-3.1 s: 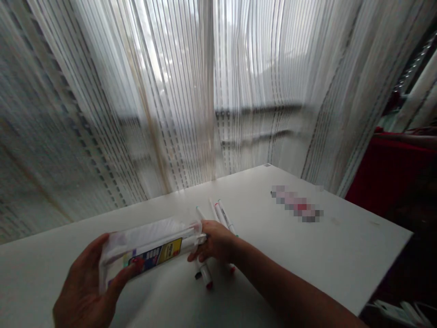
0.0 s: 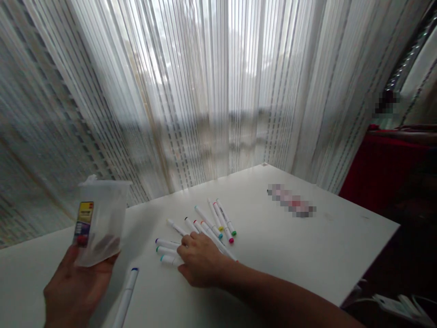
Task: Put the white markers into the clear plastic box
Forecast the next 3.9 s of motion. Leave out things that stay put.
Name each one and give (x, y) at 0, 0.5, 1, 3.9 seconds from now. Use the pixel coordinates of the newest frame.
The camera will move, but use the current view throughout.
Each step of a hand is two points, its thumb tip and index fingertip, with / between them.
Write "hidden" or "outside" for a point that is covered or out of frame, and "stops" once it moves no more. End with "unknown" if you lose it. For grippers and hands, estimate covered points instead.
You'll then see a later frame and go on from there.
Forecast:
clear plastic marker box: (101, 223) hidden hidden (137, 256)
white marker with turquoise caps: (173, 261) (172, 261) (177, 260) (191, 277)
white marker with green caps: (169, 252) (169, 252) (175, 251) (178, 240)
white marker with purple caps: (168, 244) (168, 244) (174, 244) (178, 232)
right hand: (178, 268)/(182, 256) (176, 268)/(182, 255) (177, 264)/(184, 252) (182, 250)/(187, 238)

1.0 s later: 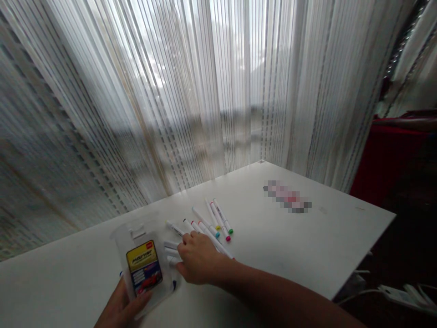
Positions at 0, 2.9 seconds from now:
white marker with turquoise caps: (174, 261) (189, 277)
white marker with green caps: (172, 252) (175, 242)
white marker with purple caps: (171, 246) (174, 233)
right hand: (174, 265)/(181, 253) (179, 251)/(184, 239)

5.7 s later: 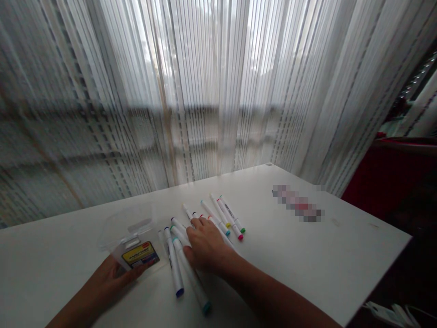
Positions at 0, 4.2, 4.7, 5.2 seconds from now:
white marker with yellow caps: (220, 210) (221, 204) (199, 174) (145, 219)
right hand: (183, 248)/(188, 236) (227, 209)/(227, 210) (202, 179)/(210, 187) (130, 214)/(131, 223)

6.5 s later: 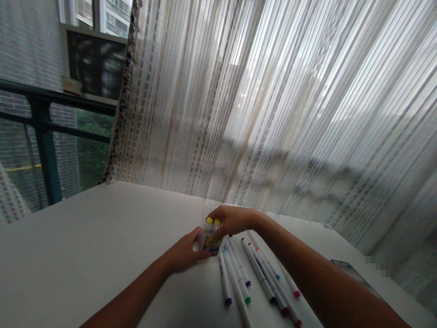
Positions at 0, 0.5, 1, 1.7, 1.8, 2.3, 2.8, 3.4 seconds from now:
right hand: (215, 240)/(209, 234) (239, 216)/(230, 211) (261, 248)/(257, 244) (267, 253)/(263, 250) (267, 253)/(263, 251) (266, 252)/(263, 251) (265, 253)/(263, 251) (284, 247)/(281, 248)

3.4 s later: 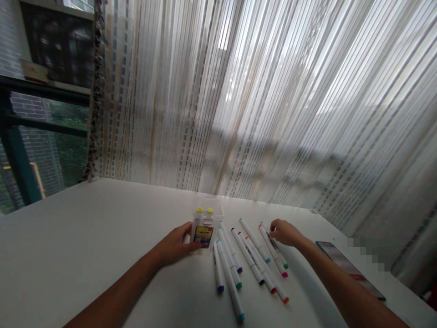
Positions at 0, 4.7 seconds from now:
white marker with sky-blue caps: (254, 240) (219, 199)
right hand: (273, 232)/(270, 234) (213, 202)/(215, 210)

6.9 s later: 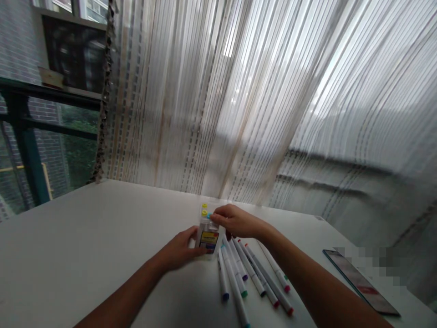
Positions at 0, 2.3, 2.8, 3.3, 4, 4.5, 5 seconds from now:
white marker with turquoise caps: (234, 287) (219, 214) (218, 222) stops
right hand: (210, 216)/(216, 228) (217, 213)/(215, 214) (219, 216)/(211, 220) (221, 216)/(214, 218) (218, 216)/(208, 218) (216, 214)/(207, 218) (249, 231)/(243, 231)

